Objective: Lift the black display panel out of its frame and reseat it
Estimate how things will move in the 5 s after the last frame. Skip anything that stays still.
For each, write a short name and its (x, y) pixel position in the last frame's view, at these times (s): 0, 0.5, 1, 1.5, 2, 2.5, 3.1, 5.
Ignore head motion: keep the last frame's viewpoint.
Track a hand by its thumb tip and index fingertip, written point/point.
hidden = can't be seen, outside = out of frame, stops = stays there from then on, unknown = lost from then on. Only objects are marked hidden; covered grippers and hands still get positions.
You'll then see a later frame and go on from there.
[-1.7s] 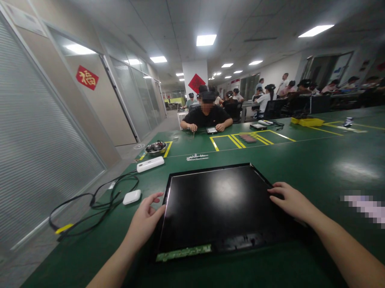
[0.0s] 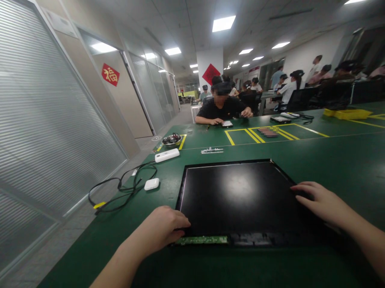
left hand: (181, 234)/(193, 232) (183, 233)/(193, 236) (183, 231)/(194, 235) (182, 203)/(187, 196) (181, 202)/(178, 194) (179, 202)/(179, 194) (179, 202)/(179, 194) (188, 199)/(187, 190)
right hand: (297, 192)/(290, 190) (306, 197)/(290, 191) (306, 197)/(291, 190) (309, 196)/(292, 188) (303, 192)/(293, 187) (309, 198)/(291, 188) (310, 197)/(291, 189) (306, 194)/(291, 188)

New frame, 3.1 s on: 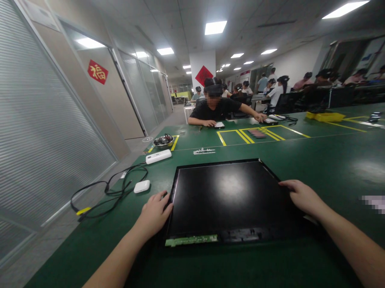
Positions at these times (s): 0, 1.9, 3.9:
black display panel: (228, 192) (225, 192) (334, 167)
left hand: (170, 203)/(171, 196) (178, 200)/(178, 191) (179, 199)/(177, 195)
right hand: (293, 193)/(277, 186) (290, 190)/(277, 185) (345, 178)/(374, 183)

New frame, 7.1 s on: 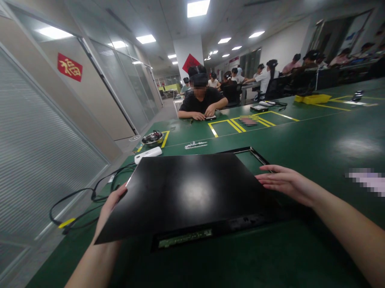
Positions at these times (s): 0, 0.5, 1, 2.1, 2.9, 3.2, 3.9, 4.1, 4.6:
black display panel: (191, 190) (204, 186) (211, 187) (215, 184) (215, 184) (215, 186) (216, 183) (216, 184) (218, 185)
right hand: (266, 178)/(260, 170) (283, 163)/(274, 167) (283, 163)/(278, 169) (268, 170)/(271, 176) (264, 173)/(269, 178) (264, 173)/(270, 178) (269, 172)/(272, 177) stops

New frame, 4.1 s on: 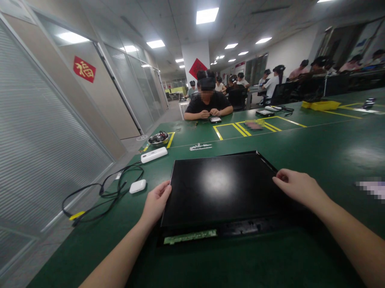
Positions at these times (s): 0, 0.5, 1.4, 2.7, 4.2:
left hand: (174, 185)/(173, 183) (173, 189)/(173, 185) (173, 232)/(181, 218) (165, 230)/(183, 222) (171, 190)/(160, 181)
right hand: (274, 177)/(277, 182) (273, 178)/(277, 183) (277, 180)/(278, 183) (276, 181)/(276, 183) (271, 181)/(265, 173)

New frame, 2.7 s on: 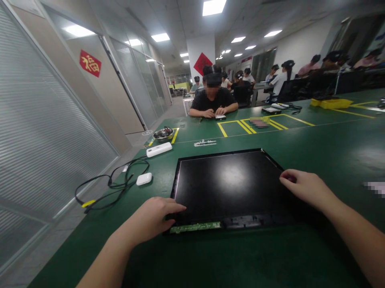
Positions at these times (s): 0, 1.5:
left hand: (171, 221)/(188, 214) (176, 183)/(165, 175)
right hand: (281, 179)/(280, 181) (275, 179)/(270, 171)

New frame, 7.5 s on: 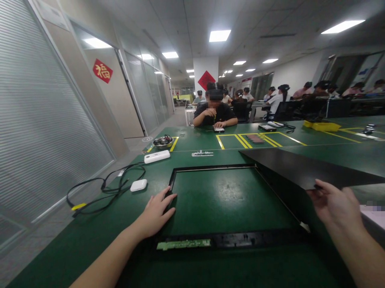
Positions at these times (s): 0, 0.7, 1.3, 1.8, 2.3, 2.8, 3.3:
black display panel: (310, 170) (273, 167) (265, 163) (215, 187) (203, 191) (213, 195) (219, 195)
left hand: (173, 208)/(176, 196) (173, 208)/(177, 195) (166, 190)/(171, 186) (144, 186)/(149, 182) (148, 189)/(152, 180) (161, 194)/(167, 183) (171, 196)/(175, 184)
right hand: (311, 182)/(334, 186) (295, 183)/(307, 181) (313, 184)/(304, 169) (280, 194)/(266, 183) (278, 189)/(270, 189) (286, 185)/(280, 187) (287, 187)/(285, 188)

